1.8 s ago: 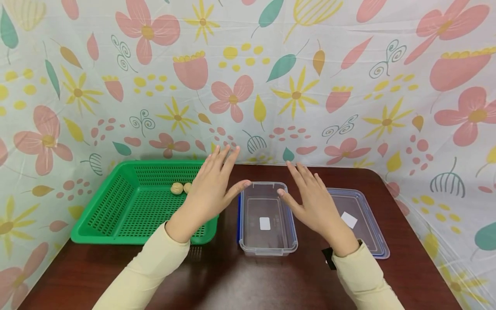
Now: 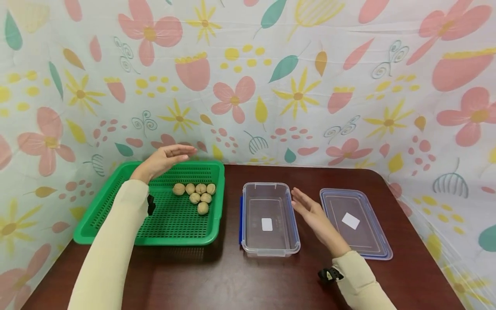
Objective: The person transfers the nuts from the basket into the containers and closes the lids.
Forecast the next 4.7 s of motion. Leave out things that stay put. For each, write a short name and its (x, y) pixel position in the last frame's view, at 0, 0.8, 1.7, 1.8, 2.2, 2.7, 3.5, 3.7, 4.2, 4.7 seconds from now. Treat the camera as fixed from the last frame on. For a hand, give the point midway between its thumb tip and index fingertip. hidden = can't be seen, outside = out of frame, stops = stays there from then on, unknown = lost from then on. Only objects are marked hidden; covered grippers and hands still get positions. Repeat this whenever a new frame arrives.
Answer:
tan walnut: (179, 189) (179, 189) (178, 190) (178, 190) (179, 191) (177, 187) (178, 178) (181, 176) (193, 172) (206, 171)
left hand: (199, 153) (184, 179) (186, 188) (187, 189) (187, 190) (186, 187) (187, 177) (191, 175) (200, 171) (213, 170)

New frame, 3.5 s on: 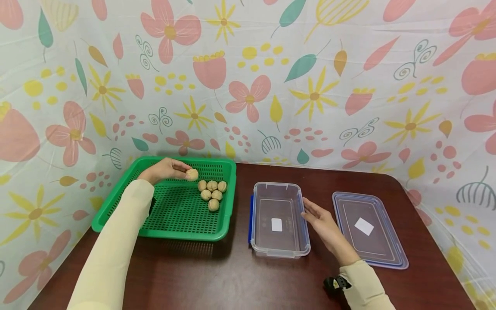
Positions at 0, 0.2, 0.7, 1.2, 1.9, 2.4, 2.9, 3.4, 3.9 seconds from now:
tan walnut: (191, 175) (195, 173) (206, 169) (219, 168) (242, 170) (268, 173) (283, 192) (291, 222) (293, 235)
left hand: (199, 174) (203, 173) (213, 168) (226, 168) (249, 168) (275, 173) (291, 193) (299, 223) (301, 236)

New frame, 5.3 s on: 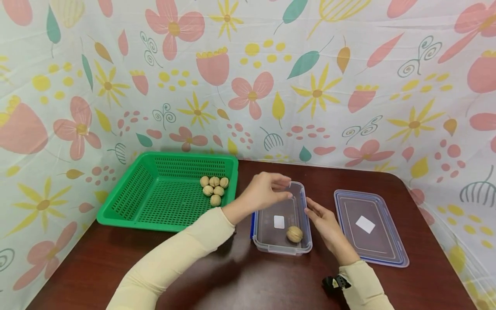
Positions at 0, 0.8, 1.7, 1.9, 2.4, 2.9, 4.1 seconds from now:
left hand: (300, 188) (242, 151) (213, 171) (213, 175) (212, 181) (211, 182) (216, 174)

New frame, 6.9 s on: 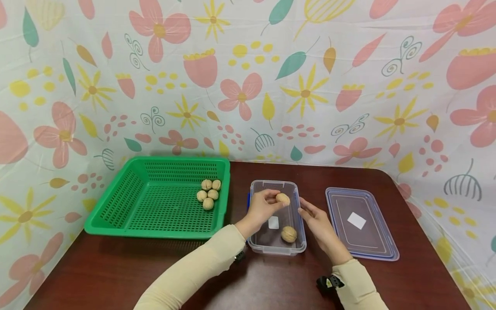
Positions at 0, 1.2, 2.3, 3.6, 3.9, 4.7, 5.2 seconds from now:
tan walnut: (283, 200) (287, 218) stops
left hand: (292, 197) (296, 216) (296, 195) (230, 150) (221, 155) (213, 176) (214, 184)

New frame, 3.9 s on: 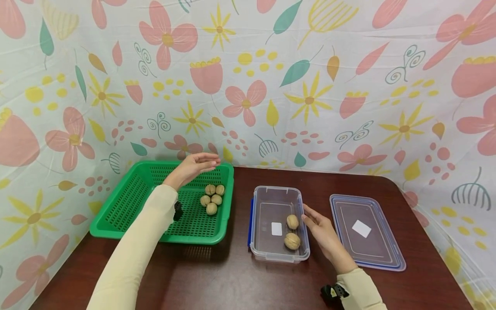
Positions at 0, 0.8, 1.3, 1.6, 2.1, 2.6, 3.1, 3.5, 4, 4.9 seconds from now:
tan walnut: (210, 189) (210, 189) (210, 190) (211, 190) (211, 190) (210, 187) (210, 182) (213, 176) (213, 166) (239, 159)
left hand: (225, 160) (217, 180) (217, 188) (218, 189) (218, 189) (218, 186) (217, 181) (219, 176) (220, 166) (246, 158)

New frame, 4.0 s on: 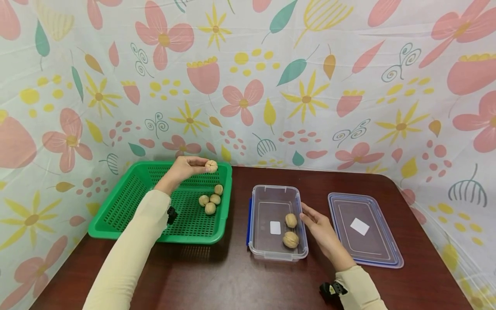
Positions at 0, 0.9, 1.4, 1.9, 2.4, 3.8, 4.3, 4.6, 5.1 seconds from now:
tan walnut: (211, 166) (236, 158) (259, 165) (285, 187) (288, 198) (283, 205) (276, 216) stops
left hand: (218, 166) (244, 157) (266, 165) (292, 186) (295, 197) (289, 196) (286, 178) (273, 161) (245, 143)

